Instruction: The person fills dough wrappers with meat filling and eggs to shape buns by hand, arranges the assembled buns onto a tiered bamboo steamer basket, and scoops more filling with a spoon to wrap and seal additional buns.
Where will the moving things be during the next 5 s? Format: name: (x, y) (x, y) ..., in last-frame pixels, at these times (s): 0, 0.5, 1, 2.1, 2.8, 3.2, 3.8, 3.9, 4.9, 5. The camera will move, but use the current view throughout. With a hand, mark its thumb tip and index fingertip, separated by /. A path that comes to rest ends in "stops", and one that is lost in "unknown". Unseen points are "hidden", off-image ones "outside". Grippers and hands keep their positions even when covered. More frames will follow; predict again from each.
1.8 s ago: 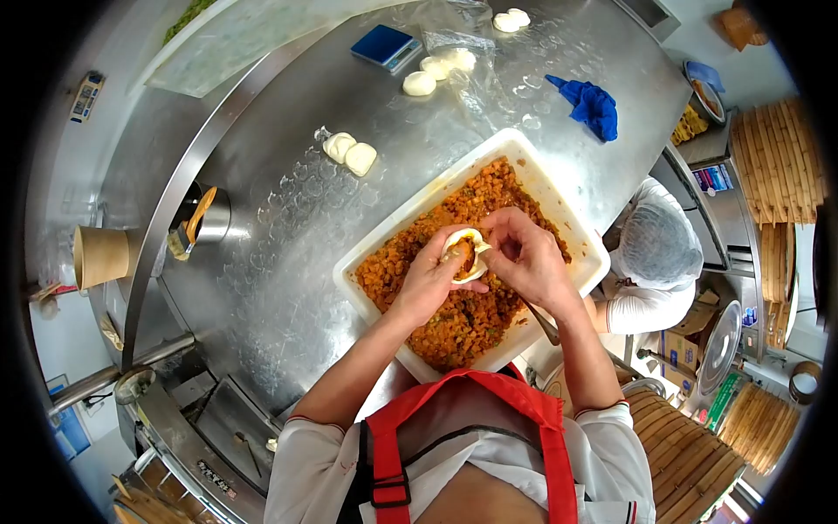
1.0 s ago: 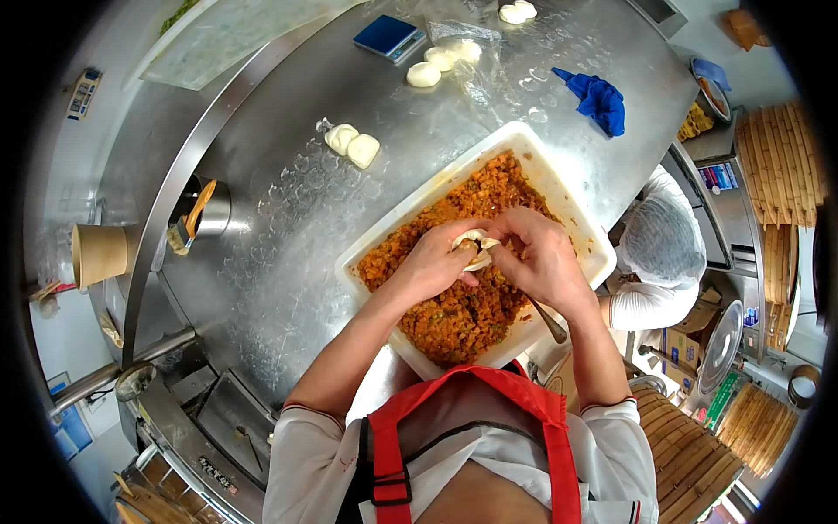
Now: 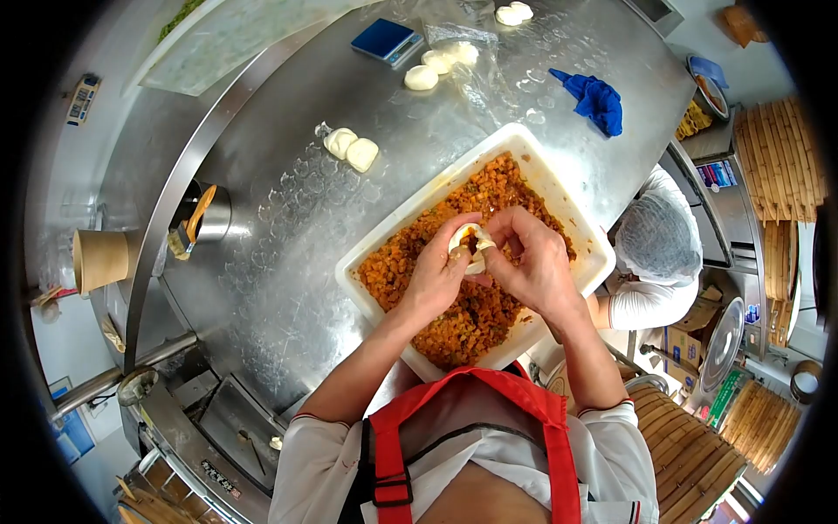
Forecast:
white filled bun: (471, 248) (471, 251) (471, 256) (457, 269) (454, 273) (455, 278) (454, 271) (454, 273) (464, 271) (468, 270)
left hand: (465, 252)/(479, 216) (470, 254)/(485, 223) (469, 257)/(487, 230) (435, 212)/(476, 247) (433, 210)/(474, 250) (436, 213)/(477, 258) (419, 215)/(469, 238) (418, 213)/(472, 238) (442, 206)/(479, 246) (445, 201)/(479, 236)
right hand: (496, 252)/(496, 236) (498, 253)/(497, 237) (497, 257)/(494, 241) (483, 276)/(475, 254) (483, 279)/(477, 259) (482, 284)/(474, 267) (482, 278)/(479, 256) (482, 278)/(476, 256) (494, 280)/(496, 269) (497, 280)/(502, 272)

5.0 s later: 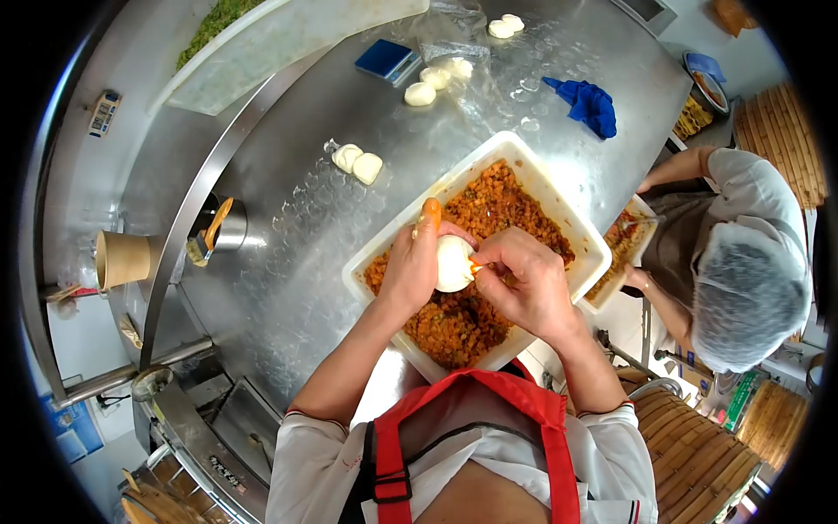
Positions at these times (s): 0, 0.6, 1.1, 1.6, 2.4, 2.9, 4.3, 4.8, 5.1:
white filled bun: (454, 263) (474, 257) (478, 260) (471, 272) (444, 302) (421, 299) (428, 296) (465, 362) (565, 442)
left hand: (430, 201)/(468, 234) (460, 190)/(489, 239) (474, 188)/(495, 248) (475, 205)/(484, 258) (419, 248)/(473, 292) (389, 252)/(454, 273) (396, 251)/(459, 262) (442, 304)/(492, 297) (547, 368)/(562, 363)
right hand: (481, 270)/(484, 262) (502, 270)/(502, 254) (504, 276)/(505, 264) (496, 292)/(489, 284) (489, 281)/(477, 252) (492, 237)/(490, 225) (453, 303)/(453, 290) (471, 388)/(484, 340) (548, 458)/(570, 431)

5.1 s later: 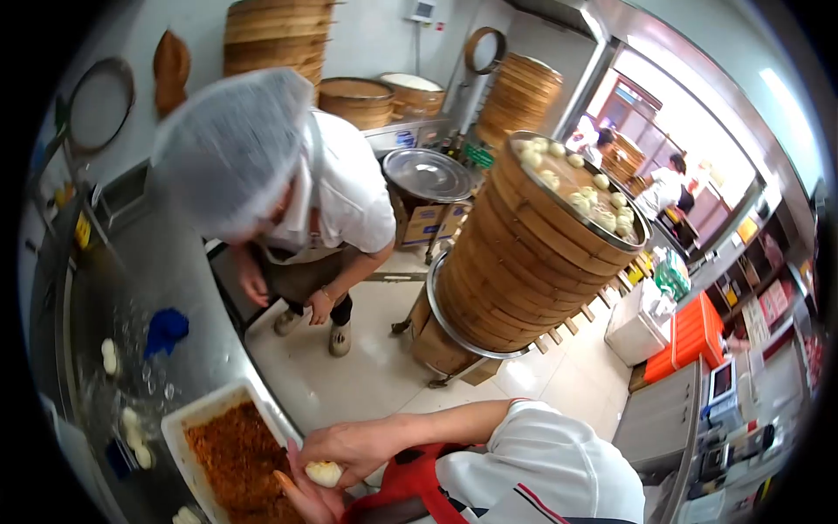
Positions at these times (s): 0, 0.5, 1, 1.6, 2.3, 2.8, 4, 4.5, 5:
white filled bun: (323, 473) (534, 336) (632, 211) (570, 173) (565, 176) hidden hidden hidden hidden
white dough wrapper: (178, 523) (178, 523) (178, 523) (178, 523) (178, 523) (178, 523) (178, 523) (173, 523) outside
left hand: (272, 470)/(296, 445) (366, 399)/(384, 389) (476, 307)/(481, 310) (484, 293)/(488, 296) (476, 293)/(479, 295) (477, 303)/(480, 301) outside (168, 518)/(166, 520) outside
right hand: (342, 486)/(306, 471) (543, 351)/(519, 329) (635, 224)/(626, 200) (574, 182)/(563, 167) (579, 184)/(564, 156) (626, 189)/(620, 170) (326, 463)/(314, 457) (307, 482)/(290, 478) (269, 465)/(257, 452)

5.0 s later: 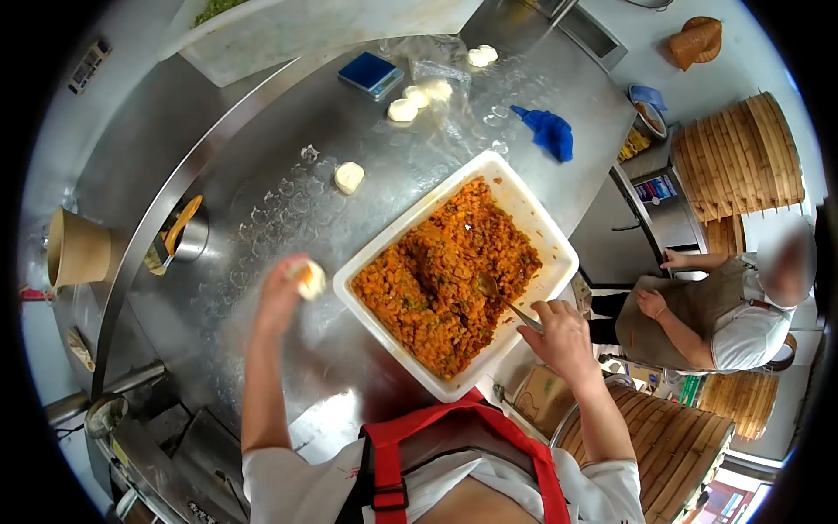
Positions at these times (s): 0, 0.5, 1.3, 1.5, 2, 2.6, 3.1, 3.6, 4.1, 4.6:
white dough wrapper: (309, 279) hidden hidden hidden hidden hidden (332, 322) (375, 310) (473, 266) (448, 262)
metal spoon: (513, 309) (535, 261) (512, 283) (502, 262) (509, 239) (493, 264) (504, 261) (520, 268) (499, 275) (522, 253)
left hand: (306, 268)/(308, 259) (324, 293)/(310, 270) (345, 299)/(320, 269) (349, 297)/(326, 266) (348, 292)/(325, 265) (344, 292)/(322, 265) (325, 326)/(315, 317) (358, 298)/(365, 282) (458, 247)/(476, 242) (458, 267)/(446, 232)
right hand: (527, 326)/(539, 310) (558, 275)/(559, 275) (553, 285)/(542, 279) (533, 260)/(525, 257) (526, 243)/(527, 249) (509, 269)/(501, 266) (524, 268)/(512, 267) (542, 282)/(530, 276) (535, 317)/(528, 291) (545, 280)/(539, 265)

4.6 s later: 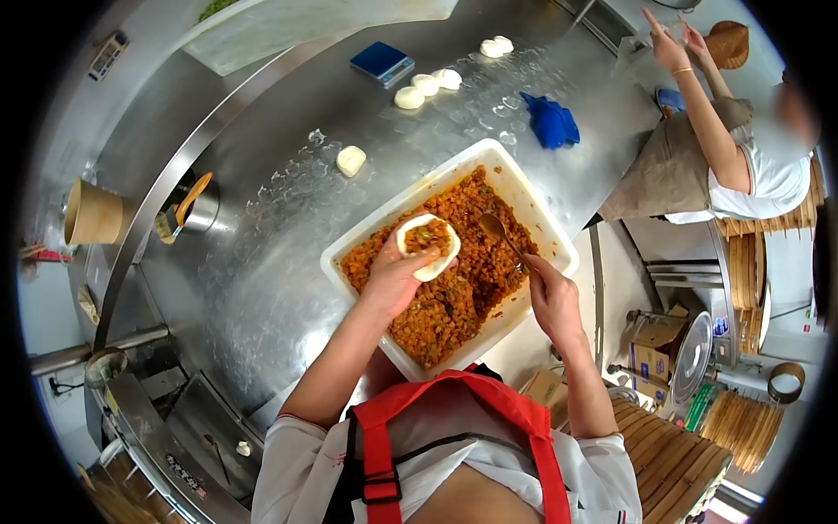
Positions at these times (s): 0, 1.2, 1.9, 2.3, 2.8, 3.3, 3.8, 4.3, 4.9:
white dough wrapper: (428, 246) (450, 246) (442, 250) (444, 247) (447, 250) (450, 257) stops
metal spoon: (512, 245) (474, 258) (509, 262) (506, 288) (506, 288) hidden hidden hidden hidden
left hand: (437, 252)/(429, 216) (451, 245)/(448, 216) (445, 248)/(443, 219) (453, 250)/(446, 219) (456, 253)/(444, 223) (455, 254)/(450, 227) (455, 265)/(457, 232) (459, 257)/(466, 235) (456, 259)/(467, 234)
right hand: (534, 275)/(528, 258) (508, 315)/(497, 283) (531, 294)/(528, 278) (479, 288)/(486, 269) (481, 265)/(484, 257) (481, 257)/(482, 250) (483, 257)/(484, 245) (480, 256)/(479, 248) (476, 256)/(476, 243)

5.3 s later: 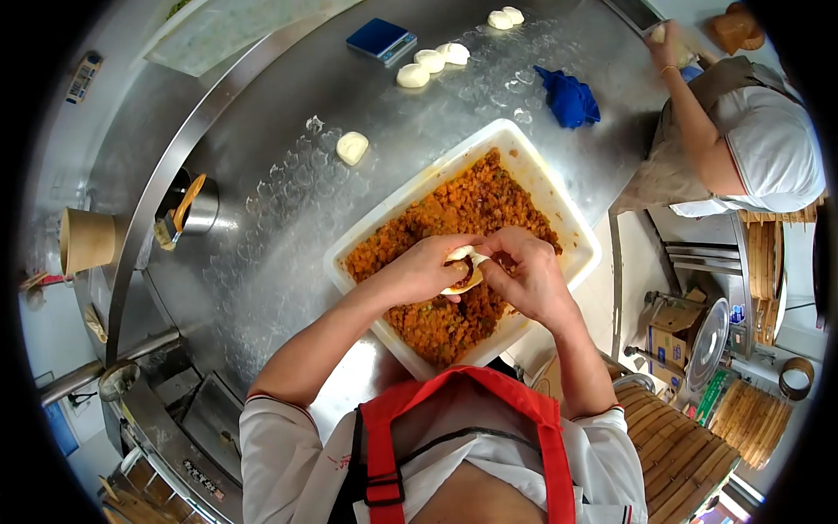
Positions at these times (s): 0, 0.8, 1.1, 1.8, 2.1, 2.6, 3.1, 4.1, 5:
left hand: (465, 273)/(482, 246) (467, 263)/(473, 231) (450, 247)/(463, 231) (464, 262)/(481, 237) (460, 263)/(476, 226) (458, 256)/(469, 231) (464, 264)/(477, 240) (423, 213)/(464, 241) (440, 212)/(470, 260)
right hand: (491, 266)/(488, 251) (489, 262)/(486, 249) (491, 255)/(489, 249) (491, 254)/(489, 241) (489, 260)/(486, 242) (485, 254)/(485, 243) (485, 258)/(483, 245) (473, 269)/(464, 245) (484, 278)/(478, 261)

